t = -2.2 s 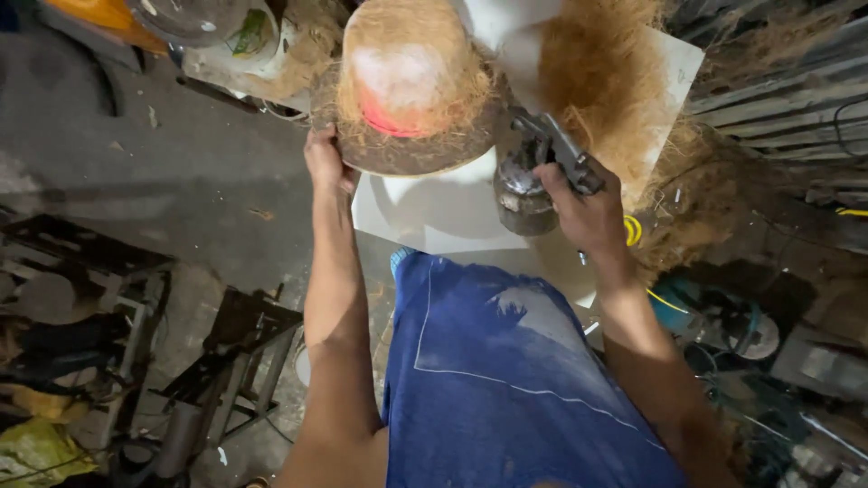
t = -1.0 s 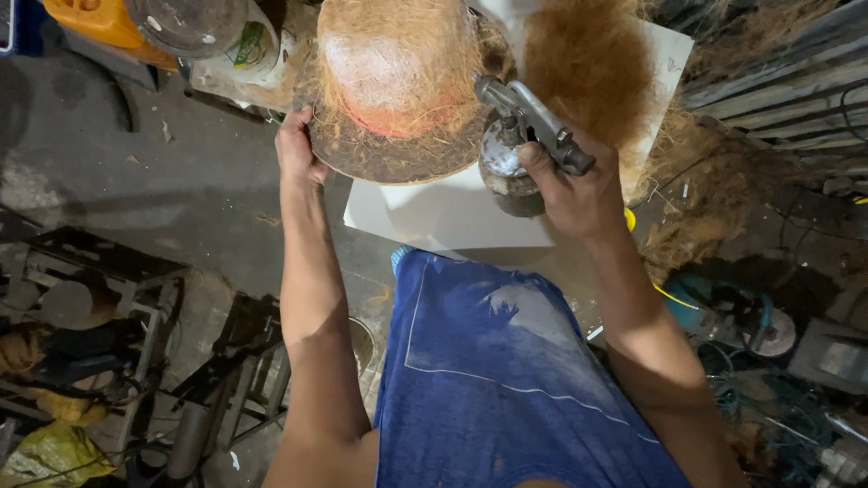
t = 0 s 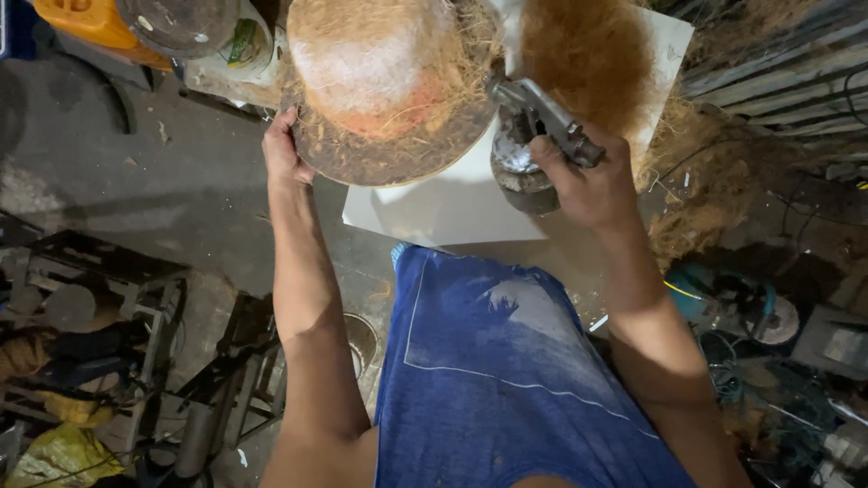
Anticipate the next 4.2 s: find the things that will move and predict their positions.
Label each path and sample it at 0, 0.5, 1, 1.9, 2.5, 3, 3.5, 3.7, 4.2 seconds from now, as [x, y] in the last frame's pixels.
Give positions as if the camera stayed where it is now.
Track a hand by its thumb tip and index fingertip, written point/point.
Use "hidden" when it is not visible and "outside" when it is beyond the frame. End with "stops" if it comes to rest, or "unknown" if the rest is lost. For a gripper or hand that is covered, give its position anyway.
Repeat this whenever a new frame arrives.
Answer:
fiber-covered hat mold on round board: [388, 77] [391, 81] [397, 91] [403, 80] [404, 83] [411, 74] [425, 73] [428, 75] [440, 85]
metal spray gun with canister: [529, 145] [534, 144] [544, 135] [547, 145] [531, 156] [523, 164] [519, 139] [518, 137] [561, 139]
left hand: [297, 108]/[295, 93] [298, 110]/[305, 102] [304, 114]/[300, 94] [321, 113]/[311, 90] [335, 117]/[324, 92] [364, 123]/[343, 106] [442, 134]/[389, 130] [448, 137]/[396, 128] [421, 161]/[386, 151]
right hand: [533, 133]/[544, 157] [536, 130]/[546, 143] [555, 124]/[558, 125] [548, 124]/[568, 158] [523, 140]/[546, 168] [516, 161]/[527, 158] [519, 122]/[526, 128] [518, 114]/[526, 124] [582, 126]/[586, 120]

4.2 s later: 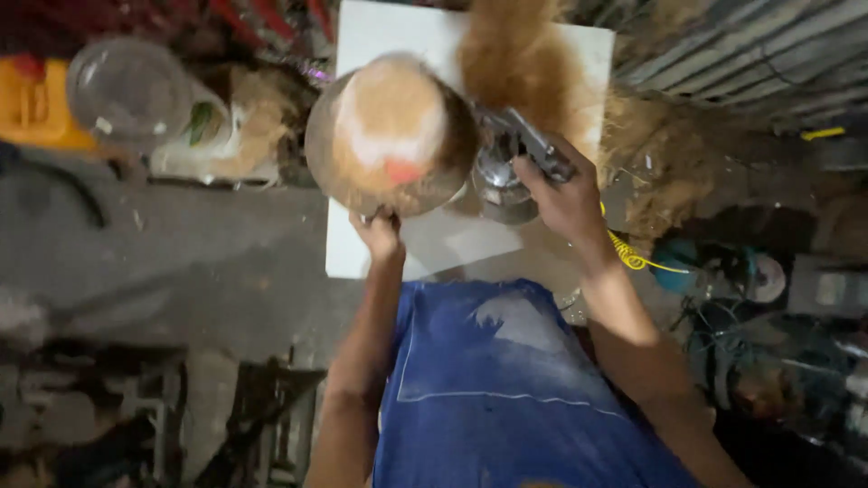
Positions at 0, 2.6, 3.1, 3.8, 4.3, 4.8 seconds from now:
fiber-covered hat mold on round board: [392, 136] [621, 90] [621, 90] [621, 90] [449, 146] [425, 182]
metal spray gun with canister: [510, 165] outside outside hidden hidden hidden
black hair dryer: hidden hidden hidden outside [592, 154] [559, 151]
left hand: [391, 205]/[356, 203] outside outside [681, 196]/[685, 183] [428, 235]/[409, 219] [451, 270]/[419, 245]
right hand: [523, 153]/[526, 147] outside unknown

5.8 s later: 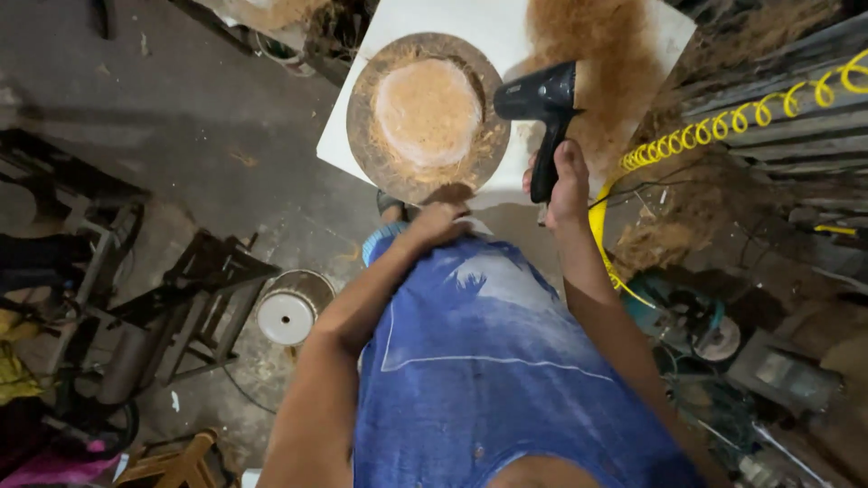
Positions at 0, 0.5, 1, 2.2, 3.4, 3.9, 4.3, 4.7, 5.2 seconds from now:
black hair dryer: [547, 104] [541, 120] [545, 126] [542, 112] [535, 105] [518, 114] [504, 122] [517, 121] [482, 140]
left hand: [471, 224]/[470, 213] [401, 208]/[388, 177] [406, 203]/[388, 173] [422, 213]/[386, 176] [419, 214]/[386, 180] [417, 212]/[385, 176] [414, 209]/[382, 186] [419, 212]/[387, 176] [417, 210]/[386, 177]
right hand: [567, 141]/[553, 153] [560, 155]/[550, 167] [565, 165]/[553, 177] [562, 142]/[547, 153] [557, 136]/[540, 146] [542, 146]/[531, 158] [531, 154]/[521, 166] [541, 152]/[530, 164] [515, 168]/[506, 176]

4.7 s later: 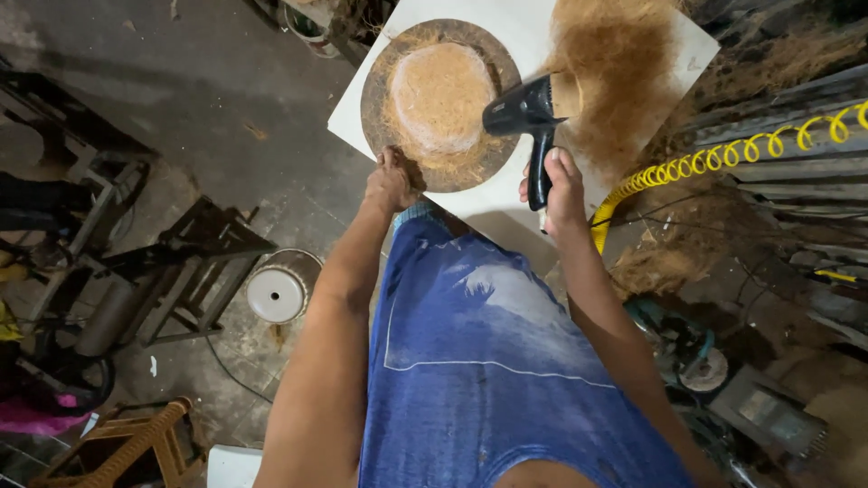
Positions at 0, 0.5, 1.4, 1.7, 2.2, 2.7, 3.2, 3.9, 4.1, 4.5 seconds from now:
black hair dryer: [532, 115] [495, 130] [492, 121] [522, 110] [499, 129] [538, 101] [542, 84] [537, 57] [535, 53] [530, 50]
right hand: [551, 149]/[539, 161] [524, 162]/[514, 169] [517, 151]/[508, 153] [542, 144]/[530, 151] [527, 160]/[517, 165] [556, 130]/[542, 142] [559, 112]/[542, 123] [559, 82]/[542, 97] [556, 79]/[540, 94] [553, 76]/[536, 90]

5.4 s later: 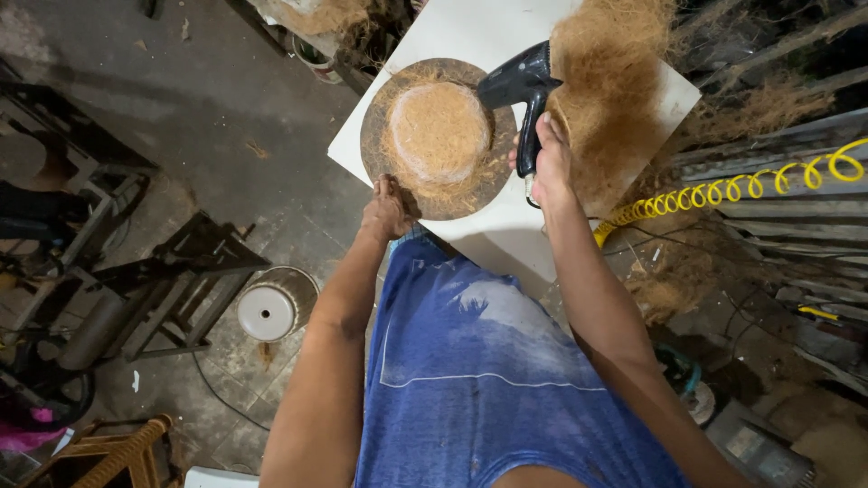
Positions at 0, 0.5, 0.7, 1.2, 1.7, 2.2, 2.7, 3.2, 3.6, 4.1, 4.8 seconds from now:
fiber-covered hat mold on round board: [438, 136] [438, 136] [438, 131] [430, 129] [427, 114] [431, 115] [429, 112] [438, 110] stops
black hair dryer: [523, 88] [525, 104] [532, 107] [531, 111] [530, 115] [527, 125] [530, 121] [533, 121] [535, 130] [537, 128] [528, 137]
left hand: [416, 222]/[392, 183] [403, 202]/[371, 195] [410, 204]/[375, 193] [402, 196]/[374, 170] [375, 165]/[364, 126] [369, 147]/[346, 114] [409, 187]/[364, 144] [406, 187]/[365, 140] [402, 186]/[368, 133] stops
right hand: [545, 112]/[528, 124] [546, 128]/[529, 143] [551, 136]/[536, 148] [549, 139]/[534, 153] [543, 149]/[530, 161] [537, 157]/[522, 165] [545, 153]/[531, 164] [544, 154]/[531, 165] [545, 163]/[531, 172] [549, 160]/[536, 171] [541, 169]/[527, 181]

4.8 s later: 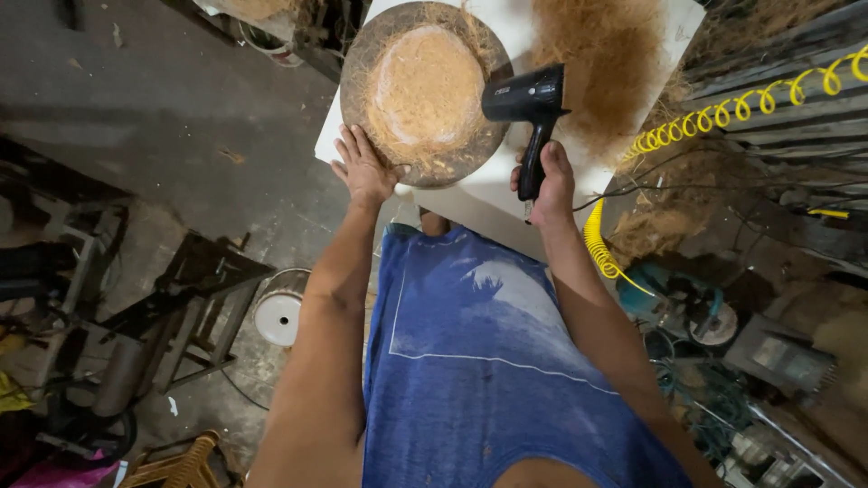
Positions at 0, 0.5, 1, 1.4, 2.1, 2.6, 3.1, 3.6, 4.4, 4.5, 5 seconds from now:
fiber-covered hat mold on round board: [427, 91] [427, 91] [427, 91] [427, 91] [427, 91] [427, 91] [427, 91] [427, 91] [454, 108] stops
black hair dryer: [533, 106] [514, 126] [499, 134] [494, 138] [435, 180] [439, 180] [473, 151] [521, 112] [559, 114] stops
left hand: [407, 173]/[354, 127] [406, 173]/[354, 126] [406, 173]/[354, 127] [405, 175]/[353, 128] [406, 173]/[354, 130] [406, 174]/[353, 129] [407, 173]/[352, 129] [405, 173]/[354, 124] [430, 182]/[386, 147] [438, 191]/[389, 153] [413, 184]/[380, 122]
right hand: [553, 140]/[538, 154] [536, 158]/[523, 169] [521, 165]/[508, 174] [515, 169]/[502, 174] [466, 204]/[466, 189] [472, 208]/[473, 190] [497, 181]/[497, 175] [542, 144]/[531, 155] [575, 149]/[561, 162] [574, 147]/[559, 159] [577, 146]/[560, 154]

